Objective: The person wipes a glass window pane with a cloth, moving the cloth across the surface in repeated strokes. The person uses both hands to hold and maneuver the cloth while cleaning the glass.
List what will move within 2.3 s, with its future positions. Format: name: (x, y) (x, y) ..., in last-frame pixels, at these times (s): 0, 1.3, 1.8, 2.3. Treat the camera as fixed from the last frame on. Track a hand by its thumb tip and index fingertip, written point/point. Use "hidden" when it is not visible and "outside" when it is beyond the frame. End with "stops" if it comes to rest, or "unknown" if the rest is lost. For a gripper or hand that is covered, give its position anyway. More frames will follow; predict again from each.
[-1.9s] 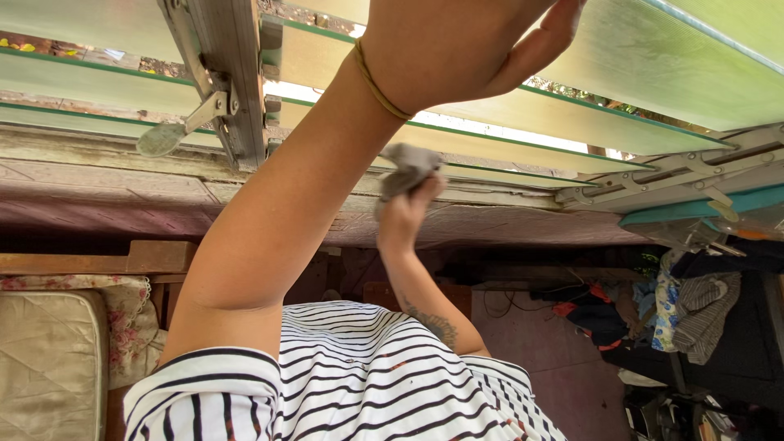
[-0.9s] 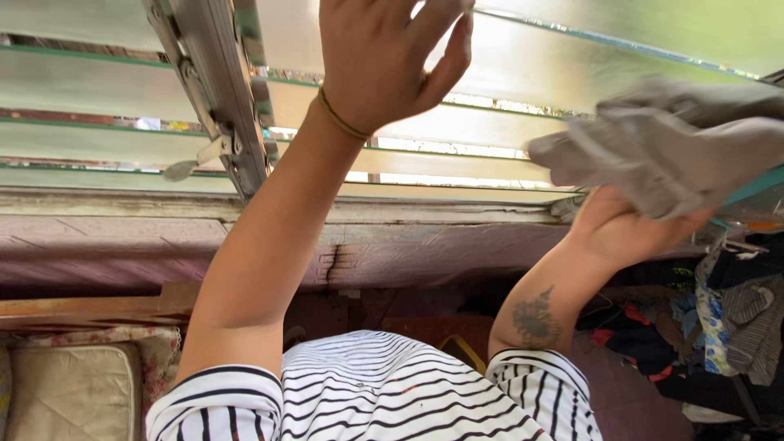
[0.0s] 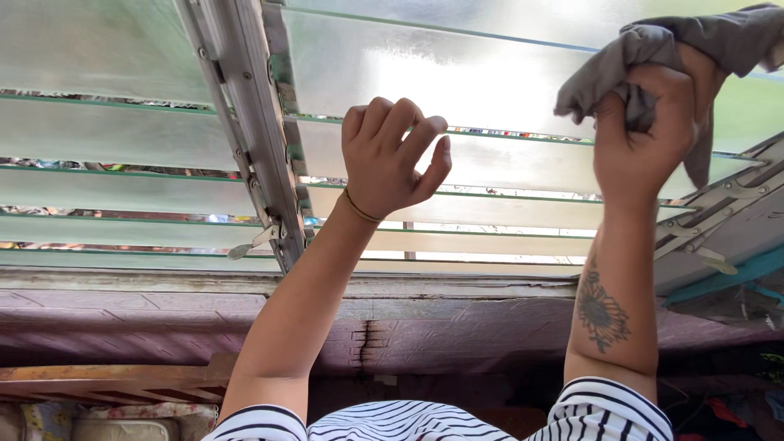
gray cloth: (649, 67) outside outside outside
right hand: (602, 83)/(621, 75) outside outside outside

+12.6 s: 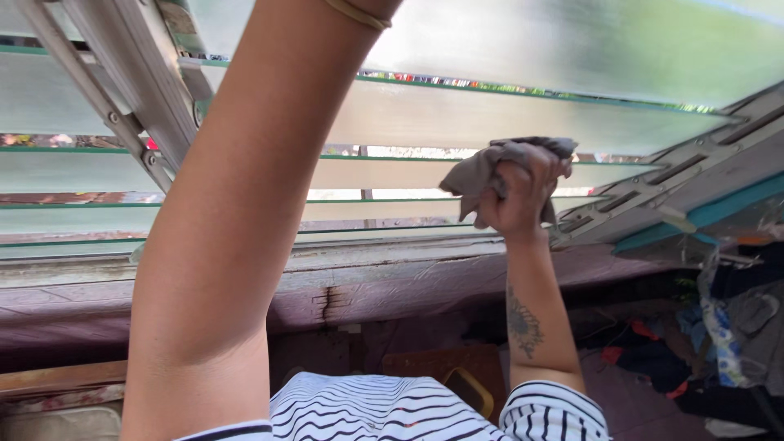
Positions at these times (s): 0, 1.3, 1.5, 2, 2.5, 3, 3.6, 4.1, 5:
gray cloth: (505, 169) (397, 155) (354, 135) (130, 53) (207, 74) (212, 19) (218, 120) (307, 220) (291, 227)
right hand: (481, 179)/(498, 161) (304, 173)/(320, 128) (332, 154)/(343, 112) (404, 161)/(391, 137) (444, 152)/(431, 146) (421, 140)/(425, 119) (418, 144)/(430, 116) (436, 159)/(449, 135) (445, 167)/(457, 143)

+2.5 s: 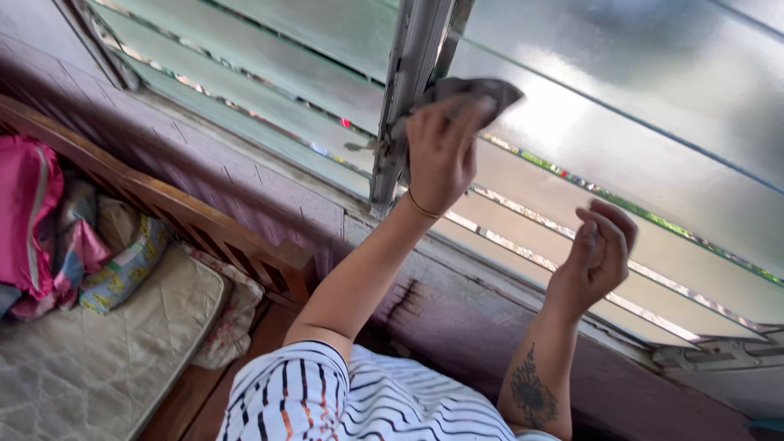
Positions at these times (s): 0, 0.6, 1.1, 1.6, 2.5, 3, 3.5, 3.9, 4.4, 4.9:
gray cloth: (459, 104) (483, 77) (463, 129) (440, 232) (428, 230) (498, 260) (514, 263) (516, 284) (637, 352) (527, 296)
left hand: (477, 126)/(491, 100) (484, 98)/(518, 65) (454, 142)/(471, 115) (458, 258)/(481, 252) (429, 255)/(455, 251) (509, 290)/(529, 285) (479, 277)/(492, 270) (470, 260)/(484, 255) (471, 260)/(485, 258) (471, 264)/(485, 261)
right hand: (591, 221)/(580, 213) (573, 207)/(583, 192) (567, 209)/(588, 192) (577, 226)/(598, 212) (580, 239)/(602, 222) (571, 233)/(600, 219) (497, 272)/(505, 260) (516, 283)/(527, 285) (665, 352)/(672, 352) (529, 295)/(537, 295)

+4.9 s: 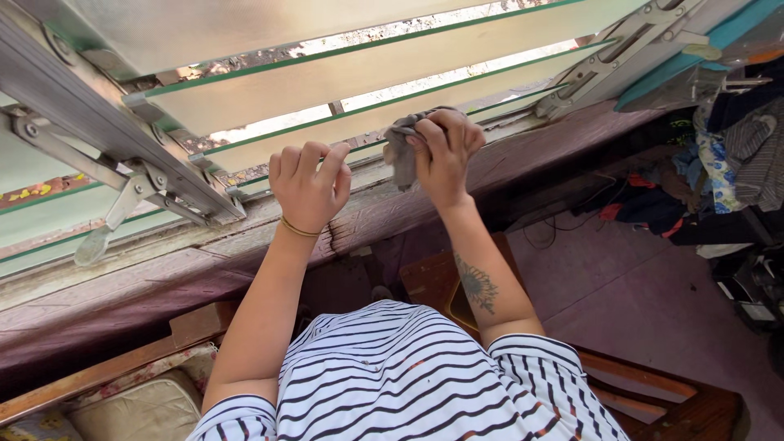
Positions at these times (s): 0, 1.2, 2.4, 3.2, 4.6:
gray cloth: (412, 137) (523, 75) (531, 84) (376, 120) (523, 12)
left hand: (335, 159)/(344, 146) (309, 128)/(314, 107) (309, 133)/(313, 110) (302, 135)/(306, 110) (298, 135)/(302, 110)
right hand: (413, 135)/(419, 129) (543, 77)/(558, 46) (546, 91)/(565, 53) (400, 132)/(399, 93) (531, 19)/outside

